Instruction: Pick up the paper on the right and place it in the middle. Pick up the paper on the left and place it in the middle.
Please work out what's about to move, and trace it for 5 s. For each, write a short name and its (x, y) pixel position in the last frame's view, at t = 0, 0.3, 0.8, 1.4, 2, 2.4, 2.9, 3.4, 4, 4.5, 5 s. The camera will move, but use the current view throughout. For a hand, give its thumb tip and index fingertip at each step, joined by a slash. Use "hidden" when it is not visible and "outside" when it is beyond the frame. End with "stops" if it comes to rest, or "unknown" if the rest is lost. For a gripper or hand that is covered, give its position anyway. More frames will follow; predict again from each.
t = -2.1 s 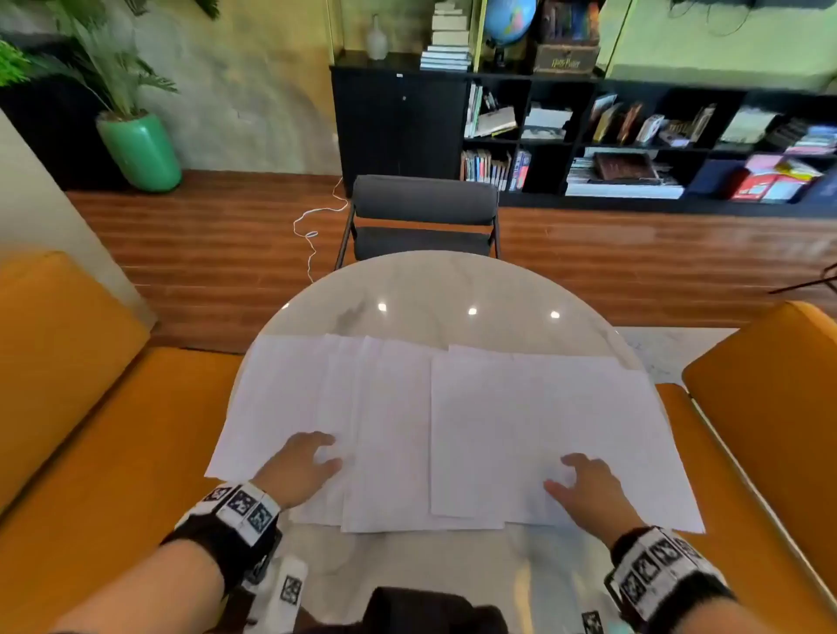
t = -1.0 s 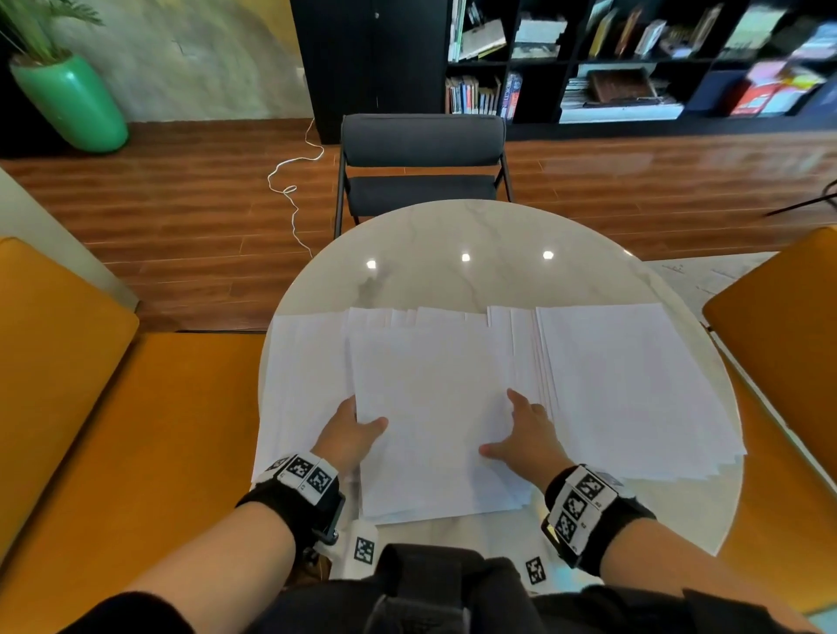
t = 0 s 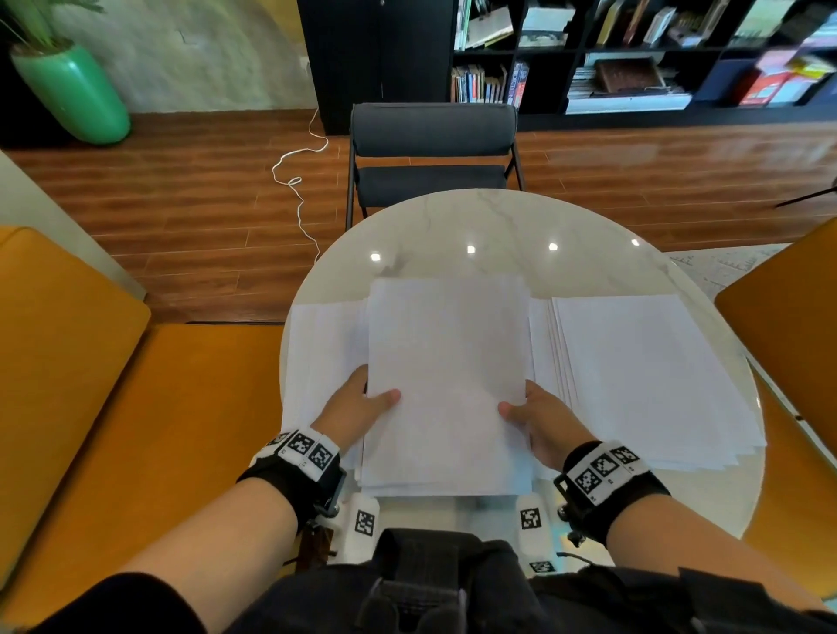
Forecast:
stack of white paper: (447, 383) (471, 371) (525, 405) (503, 417) (501, 448) (515, 412) (492, 416) (482, 410) (488, 408) (477, 410) (451, 411)
white paper sheets: (641, 379) (641, 379) (641, 379) (621, 376) (552, 334) hidden hidden hidden hidden hidden hidden
white paper sheets: hidden hidden hidden hidden (762, 370) (762, 370) (722, 379) (709, 368) hidden hidden hidden
white paper sheets: hidden hidden hidden hidden hidden hidden hidden hidden (644, 379) (629, 385) (611, 386)
left hand: (401, 388)/(389, 368) (429, 385)/(425, 380) (472, 408)/(471, 401) (461, 439)/(452, 436) (453, 406)/(459, 435) (475, 433)/(460, 435) (459, 423)/(429, 430) (427, 425)/(415, 429) (443, 400)/(429, 430) (437, 421)/(413, 420) (409, 425)/(392, 425)
right hand: (497, 410)/(495, 393) (503, 405)/(498, 386) (646, 410)/(653, 396) (679, 431)/(708, 414) (640, 382)/(635, 381) (650, 401)/(669, 387) (687, 423)/(752, 403) (699, 403)/(712, 402) (592, 440)/(596, 431) (649, 432)/(707, 406) (648, 434)/(682, 419)

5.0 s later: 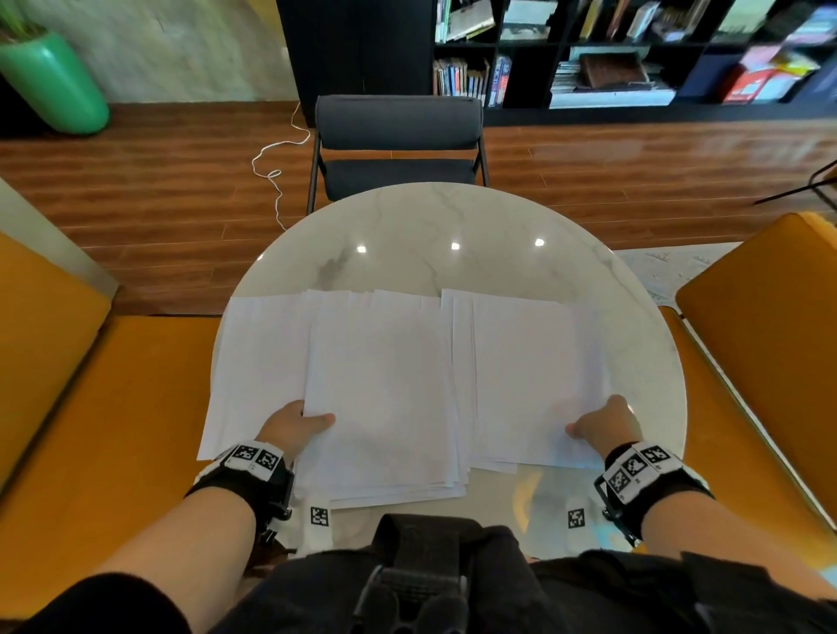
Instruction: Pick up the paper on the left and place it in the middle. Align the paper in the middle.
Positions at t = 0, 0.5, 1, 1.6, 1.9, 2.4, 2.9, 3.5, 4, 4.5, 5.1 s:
stack of white paper: (382, 403) (382, 405) (378, 402) (377, 403) (378, 403) (381, 404) (375, 407) (387, 410) (384, 398) (405, 401) (406, 401)
white paper sheets: (539, 379) (525, 319) hidden hidden hidden hidden hidden hidden hidden hidden hidden
white paper sheets: hidden (523, 433) (523, 433) (510, 378) (511, 379) (496, 374) (504, 244) (419, 381) hidden hidden hidden
white paper sheets: (258, 369) (258, 369) (258, 369) (258, 369) (258, 369) (258, 369) (258, 369) (258, 369) (258, 369) (281, 367) (297, 367)
left hand: (334, 416)/(322, 416) (315, 387)/(305, 410) (335, 411)/(329, 416) (326, 393)/(312, 406) (327, 396)/(316, 408) (324, 402)/(311, 410) (324, 405)/(318, 412) (312, 389)/(310, 411) (327, 408)/(326, 391) (256, 379)/(234, 361) (253, 402)/(246, 396)
right hand: (573, 426)/(609, 411) (565, 374)/(570, 363) (509, 409)/(524, 402) (523, 433)/(581, 417) (534, 434)/(584, 415) (527, 408)/(545, 396) (554, 317)/(562, 277) (479, 446)/(498, 395) (435, 415)/(460, 397) (439, 416)/(453, 416) (440, 416)/(457, 415)

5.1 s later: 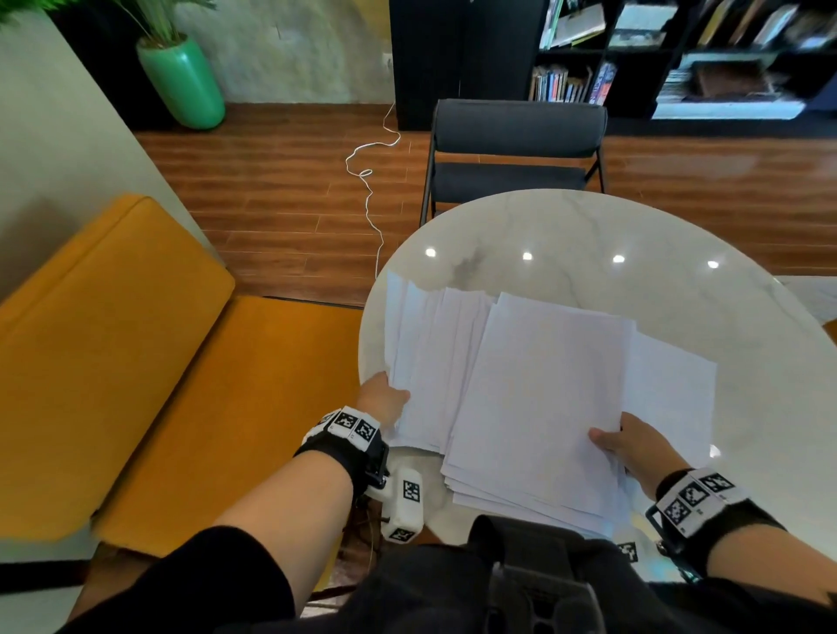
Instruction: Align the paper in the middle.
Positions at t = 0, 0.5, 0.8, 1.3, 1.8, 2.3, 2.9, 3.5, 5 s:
stack of white paper: (543, 410) (541, 411) (539, 441) (541, 407) (542, 406) (545, 410) (546, 410) (539, 421) (460, 380)
white paper sheets: (425, 362) (361, 238) (500, 362) hidden hidden hidden hidden hidden hidden
white paper sheets: hidden (443, 372) (442, 363) (442, 349) (447, 359) (455, 347) (454, 358) (504, 233) hidden
white paper sheets: (670, 392) (670, 392) (670, 392) (670, 392) (670, 392) (670, 392) (670, 392) (670, 392) (637, 411)
left hand: (404, 391)/(391, 385) (356, 298)/(348, 294) (450, 379)/(431, 362) (480, 410)/(471, 382) (430, 383)/(408, 369) (468, 372)/(445, 367) (449, 379)/(432, 373) (436, 268)/(418, 251) (422, 381)/(408, 372)
right hand: (586, 431)/(598, 432) (585, 432)/(602, 431) (591, 433)/(601, 429) (583, 417)/(594, 420) (588, 430)/(592, 425) (592, 433)/(596, 428) (592, 431)/(597, 427) (592, 434)/(594, 430) (648, 428)/(720, 430)

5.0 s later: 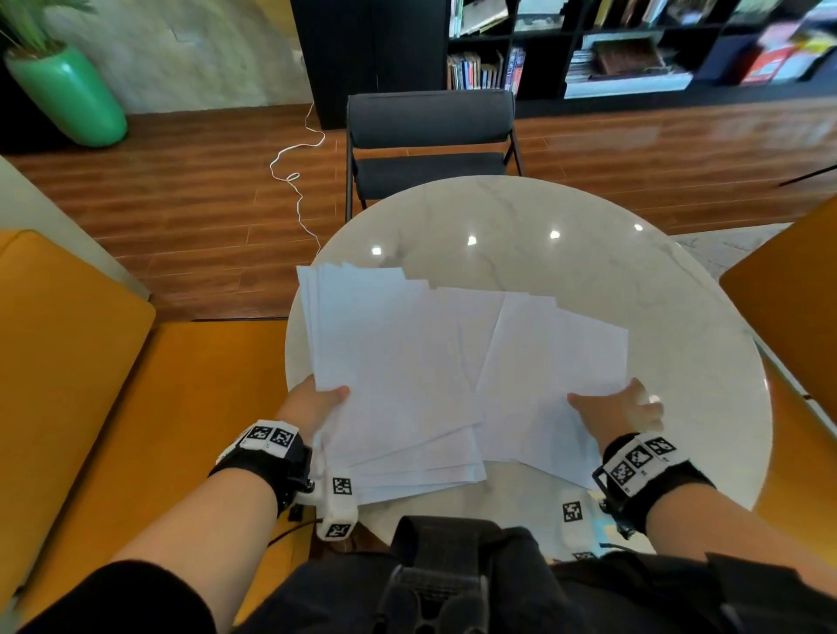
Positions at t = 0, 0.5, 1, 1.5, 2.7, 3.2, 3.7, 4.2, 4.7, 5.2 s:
stack of white paper: (392, 379) (390, 393) (392, 389) (391, 390) (392, 396) (387, 436) (403, 402) (355, 408) (361, 406) (378, 405)
white paper sheets: (552, 383) (522, 375) (509, 367) (506, 367) (559, 193) (463, 308) hidden hidden hidden hidden
white paper sheets: hidden hidden hidden hidden (500, 398) (500, 398) (500, 398) (459, 374) (449, 359) (455, 251)
left hand: (351, 387)/(339, 379) (348, 398)/(331, 396) (348, 398)/(334, 396) (346, 400)/(335, 398) (347, 409)/(335, 405) (348, 410)/(337, 403) (347, 386)/(334, 399) (306, 416)/(298, 414) (315, 416)/(305, 415) (337, 409)/(329, 408)
right hand: (571, 396)/(634, 386) (527, 399)/(592, 360) (517, 395)/(560, 377) (506, 386)/(561, 378) (573, 253)/(578, 243) (492, 340)/(497, 325) (467, 388)/(473, 363) (479, 395)/(533, 356) (450, 394)/(459, 382) (479, 299)/(485, 281)

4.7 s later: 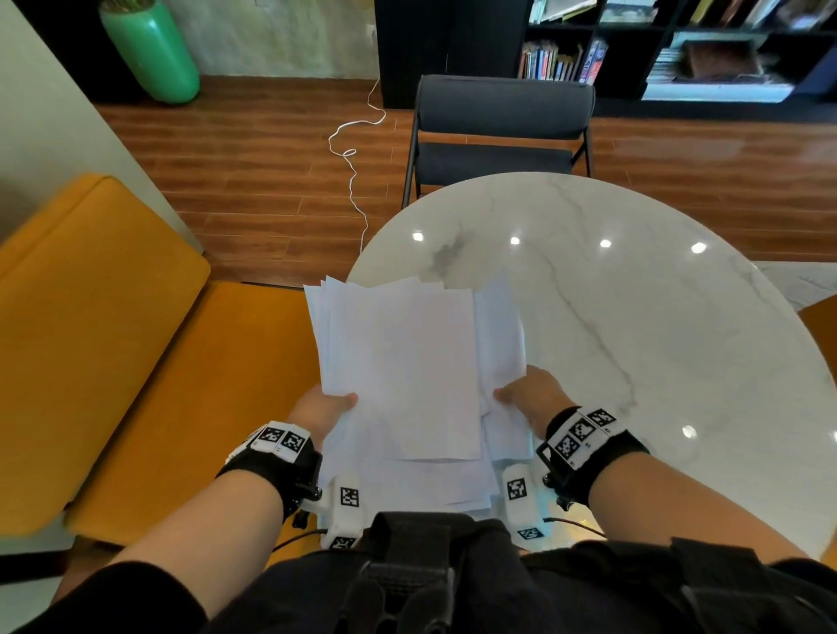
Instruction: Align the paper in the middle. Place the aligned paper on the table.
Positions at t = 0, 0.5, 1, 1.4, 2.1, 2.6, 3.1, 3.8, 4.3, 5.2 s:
stack of white paper: (403, 392) (420, 393) (425, 388) (489, 338) (644, 317) (679, 334) (661, 335) (648, 347) (652, 355) (683, 354)
white paper sheets: (502, 359) (532, 250) hidden hidden hidden hidden hidden hidden hidden hidden
left hand: (358, 395)/(348, 392) (381, 391)/(371, 389) (394, 355)/(379, 387) (438, 353)/(432, 328) (596, 288)/(574, 249) (621, 262)/(612, 175) (593, 281)/(608, 222) (592, 293)/(569, 254) (617, 332)/(591, 299) (661, 291)/(656, 307)
right hand: (495, 395)/(504, 384) (544, 303)/(552, 285) (470, 398)/(500, 377) (531, 364)/(541, 349) (697, 326)/(718, 290) (746, 290)/outside (745, 297)/(751, 264) (727, 328)/(722, 293) (732, 335)/(715, 303) (722, 318)/(732, 315)

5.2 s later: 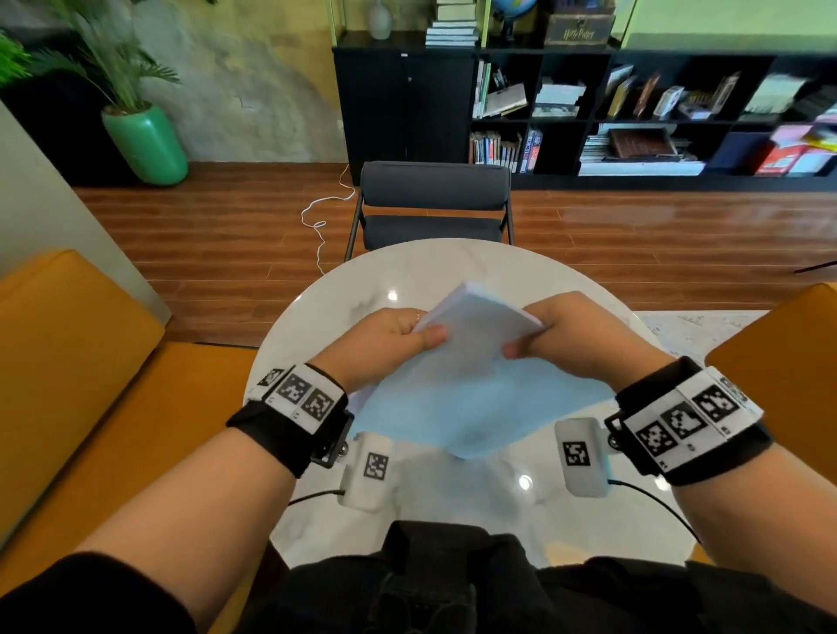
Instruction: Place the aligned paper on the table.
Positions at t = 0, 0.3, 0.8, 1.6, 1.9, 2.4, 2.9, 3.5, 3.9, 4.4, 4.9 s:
stack of white paper: (473, 379) (492, 360) (480, 370) (474, 373) (472, 369) (482, 368) (482, 344) (477, 368) (474, 368) (456, 365) (451, 375)
left hand: (446, 328)/(452, 341) (395, 356)/(397, 359) (411, 362)/(411, 358) (408, 387)/(407, 369) (392, 364)/(391, 366) (421, 314)/(439, 320) (429, 358)/(441, 343) (424, 383)/(424, 378) (419, 395)/(419, 384) (408, 416)/(385, 385) (409, 409)/(388, 383)
right hand: (503, 348)/(507, 345) (546, 342)/(547, 330) (537, 370)/(537, 358) (524, 394)/(527, 373) (533, 366)/(534, 353) (501, 350)/(502, 353) (538, 352)/(524, 342) (507, 395)/(513, 385) (504, 401)/(508, 385) (505, 421)/(518, 391) (502, 416)/(515, 388)

